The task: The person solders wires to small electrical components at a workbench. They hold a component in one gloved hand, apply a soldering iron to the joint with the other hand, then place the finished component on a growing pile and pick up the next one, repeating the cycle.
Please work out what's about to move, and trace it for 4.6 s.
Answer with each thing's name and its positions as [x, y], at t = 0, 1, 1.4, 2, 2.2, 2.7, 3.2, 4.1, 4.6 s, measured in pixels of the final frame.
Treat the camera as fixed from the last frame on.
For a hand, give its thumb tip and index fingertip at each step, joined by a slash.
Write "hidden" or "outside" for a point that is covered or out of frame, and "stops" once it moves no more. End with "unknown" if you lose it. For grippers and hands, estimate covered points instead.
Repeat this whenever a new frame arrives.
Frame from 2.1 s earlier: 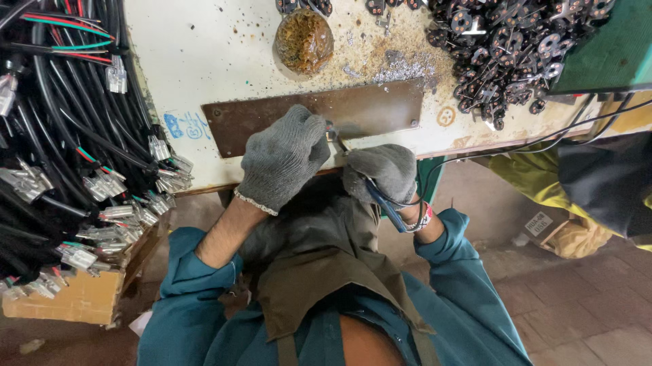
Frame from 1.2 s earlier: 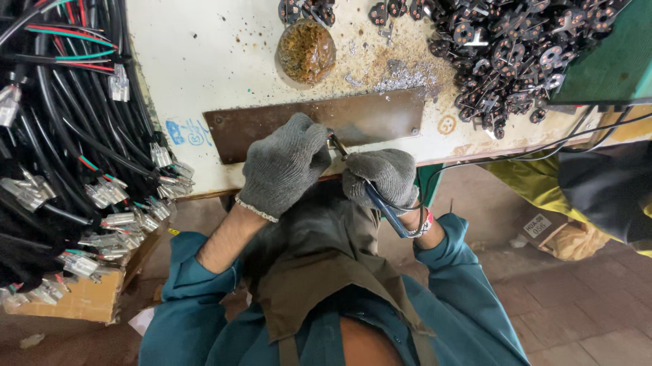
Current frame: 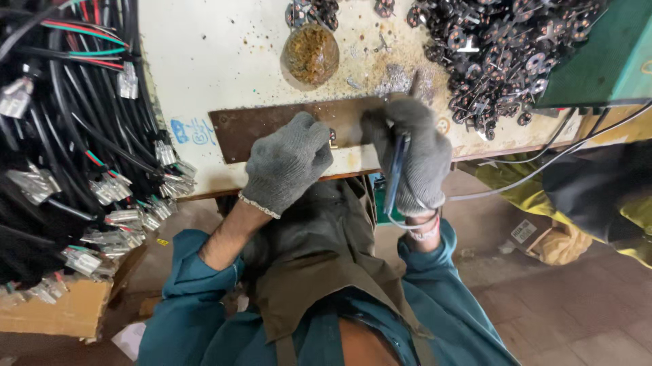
soldering iron with blue handle: [400, 153] [412, 183] [357, 168] [370, 87] [374, 94] [393, 186] [372, 167] [386, 164] [382, 160]
black cable with round contact disc attached: [331, 137] [331, 142] [330, 141] [329, 140] [331, 139] [330, 142] [293, 162] hidden hidden
left hand: [326, 144]/[324, 140] [321, 147]/[319, 145] [329, 166]/[323, 145] [321, 144]/[321, 142] [324, 144]/[324, 142] [323, 145]/[321, 144] [290, 177]/[287, 158] [24, 176]/[7, 151] [42, 175]/[22, 154]
right hand: [369, 116]/[390, 108] [384, 159]/[393, 142] [333, 145]/[354, 127] [357, 31]/[388, 8] [366, 56]/[376, 40] [368, 155]/[365, 156] [339, 143]/[368, 133] [365, 134]/[384, 128] [358, 135]/[378, 129]

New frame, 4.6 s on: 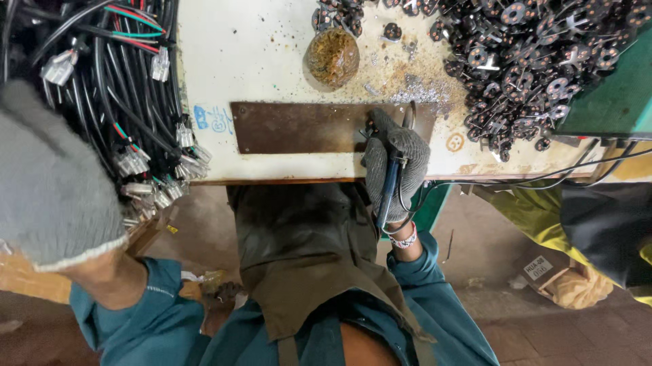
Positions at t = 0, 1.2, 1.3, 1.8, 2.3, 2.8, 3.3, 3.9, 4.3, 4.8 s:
soldering iron with blue handle: [393, 171] [383, 190] [384, 189] [386, 192] [390, 202] [391, 197] [408, 194] [391, 179] [399, 208] [388, 202]
small round black contact disc: [371, 128] [372, 128] [372, 128] [372, 128] [372, 128] [372, 128] [372, 128] [362, 139] [345, 138] [345, 138]
black cable with red and green wires: hidden [325, 159] [330, 164] [334, 168] [337, 174] [340, 173] [335, 156] [308, 141] [323, 146] [326, 150]
left hand: [72, 142]/[58, 121] [314, 170]/[314, 163] [319, 175]/[320, 166] [322, 172]/[322, 161] [329, 181]/[332, 176] [335, 184]/[333, 181] [329, 156]/[327, 156] [319, 138]/[312, 138] [331, 152]/[330, 141] [333, 155]/[331, 145]
right hand: [371, 143]/[393, 139] [361, 158]/[360, 162] [346, 173]/[372, 155] [345, 178]/[354, 165] [339, 182]/[349, 174] [350, 178]/[355, 171] [370, 162]/[396, 155] [353, 151]/[383, 144] [368, 176]/[389, 159] [362, 185]/[369, 172]

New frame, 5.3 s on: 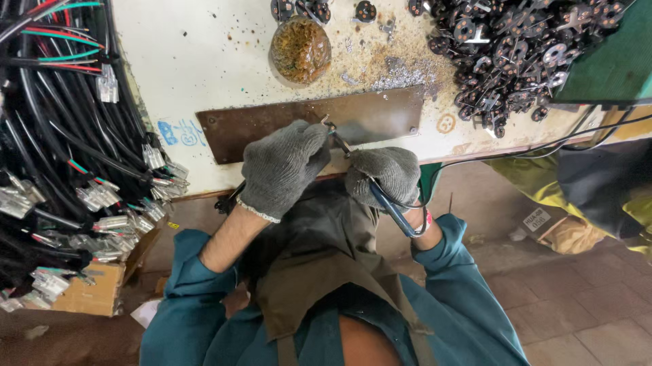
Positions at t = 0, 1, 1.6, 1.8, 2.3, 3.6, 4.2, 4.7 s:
soldering iron with blue handle: [377, 191] [380, 184] [376, 186] [376, 186] [422, 192] [363, 198] [381, 186] [388, 178]
left hand: [327, 143]/[322, 135] [326, 147]/[324, 128] [325, 145]/[323, 129] [326, 145]/[324, 127] [323, 138]/[323, 128] [326, 129]/[319, 129] [318, 162]/[319, 148] [325, 169]/[321, 146]
right hand: [356, 163]/[357, 160] [351, 160]/[356, 155] [356, 159]/[359, 153] [359, 158]/[360, 151] [393, 152]/[396, 142] [331, 169]/[335, 161] [336, 160]/[354, 159] [341, 165]/[367, 142]

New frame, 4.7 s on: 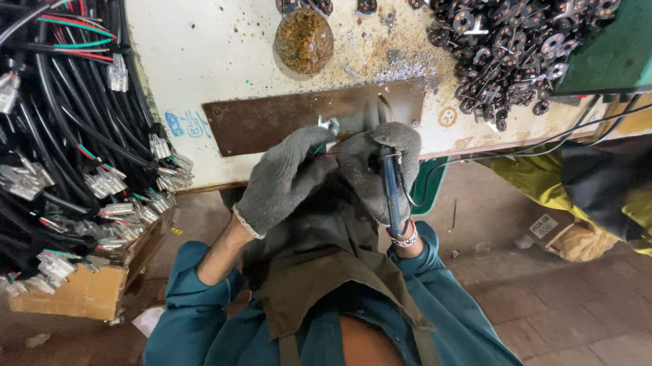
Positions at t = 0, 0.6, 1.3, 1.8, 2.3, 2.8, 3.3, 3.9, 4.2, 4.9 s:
soldering iron with blue handle: [390, 175] [385, 173] [382, 171] [389, 171] [393, 168] [390, 167] [373, 169] [373, 167] [373, 168] [383, 195]
small round black contact disc: [331, 125] [333, 132] [338, 130] [339, 129] [257, 11] [278, 66] [337, 128] [342, 132] [339, 131] [335, 130]
black cable with red and green wires: [323, 150] [330, 153] [328, 146] [331, 146] [274, 40] [290, 96] [331, 147] [334, 134] [330, 134] [327, 134]
left hand: [327, 164]/[324, 141] [322, 159]/[321, 148] [324, 153]/[322, 144] [328, 153]/[324, 148] [273, 55]/[269, 51] [289, 109]/[288, 96] [317, 153]/[322, 146] [330, 139]/[328, 133] stops
right hand: [344, 163]/[370, 139] [341, 163]/[363, 139] [339, 154]/[367, 137] [344, 158]/[353, 145] [357, 135]/[362, 130] [361, 136]/[359, 131] [340, 147]/[359, 134] [334, 150]/[360, 131] [334, 152]/[360, 129] [352, 173]/[365, 154]

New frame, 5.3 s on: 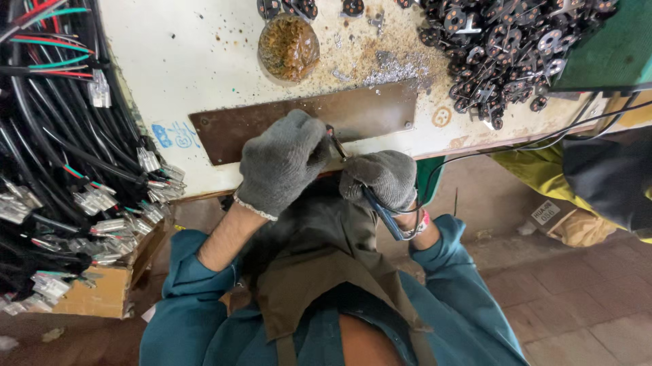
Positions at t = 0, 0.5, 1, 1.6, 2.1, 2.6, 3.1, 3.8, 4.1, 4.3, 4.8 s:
soldering iron with blue handle: [372, 195] [375, 193] [390, 186] [373, 191] [387, 186] [410, 155] [398, 155] [351, 182] [405, 187] [386, 162] [384, 157]
small round black contact disc: [352, 7] [352, 7] [352, 7] [352, 7] [352, 7] [352, 7] [360, 118] [345, 118] [346, 111] stops
black cable with red and green wires: [321, 137] [323, 137] [325, 136] [323, 137] [324, 138] [325, 134] [326, 135] [317, 133] [322, 137] [323, 139] [291, 156]
left hand: [323, 141]/[318, 136] [325, 145]/[319, 141] [327, 144]/[321, 137] [326, 145]/[321, 137] [325, 146]/[319, 139] [324, 141]/[320, 136] [325, 141]/[321, 138] [316, 141]/[312, 137] [317, 141]/[312, 144] [323, 146]/[314, 143] [280, 171]/[278, 154]
right hand: [347, 177]/[349, 169] [355, 167]/[355, 164] [358, 163]/[359, 158] [346, 174]/[351, 162] [364, 166]/[365, 153] [377, 109]/[397, 99] [374, 119]/[394, 110] [342, 152]/[333, 138] [368, 140]/[380, 135] [366, 124]/[386, 120] [353, 127]/[386, 121]

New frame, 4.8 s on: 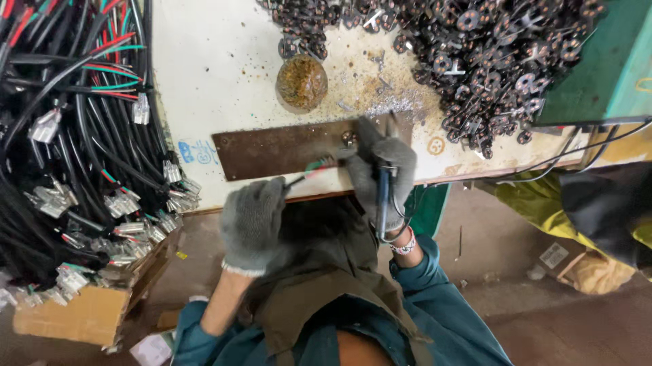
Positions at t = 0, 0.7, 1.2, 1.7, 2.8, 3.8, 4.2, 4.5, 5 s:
soldering iron with blue handle: [385, 183] [391, 177] [388, 178] [375, 232] [381, 204] [387, 205] [414, 191] [376, 187] [367, 188]
small round black contact disc: [349, 138] [349, 138] [349, 138] [349, 138] [349, 138] [349, 138] [349, 138] [349, 140] [333, 151]
black cable with red and green wires: hidden hidden hidden [331, 147] [324, 191] [327, 195] [297, 170] [281, 100] [297, 160]
left hand: [287, 194]/[287, 178] [80, 165]/[28, 139] [17, 243]/outside [345, 187]/[348, 183] [313, 192]/[308, 181] [324, 203]/[323, 200] [311, 161]/[306, 162] [293, 101]/[280, 97] [313, 161]/[306, 156]
right hand: [357, 155]/[386, 149] [364, 153]/[391, 145] [362, 155]/[384, 150] [344, 208]/[343, 184] [337, 193]/[353, 176] [337, 197]/[355, 178] [361, 170]/[387, 163] [343, 164]/[371, 159] [328, 164]/[357, 153]

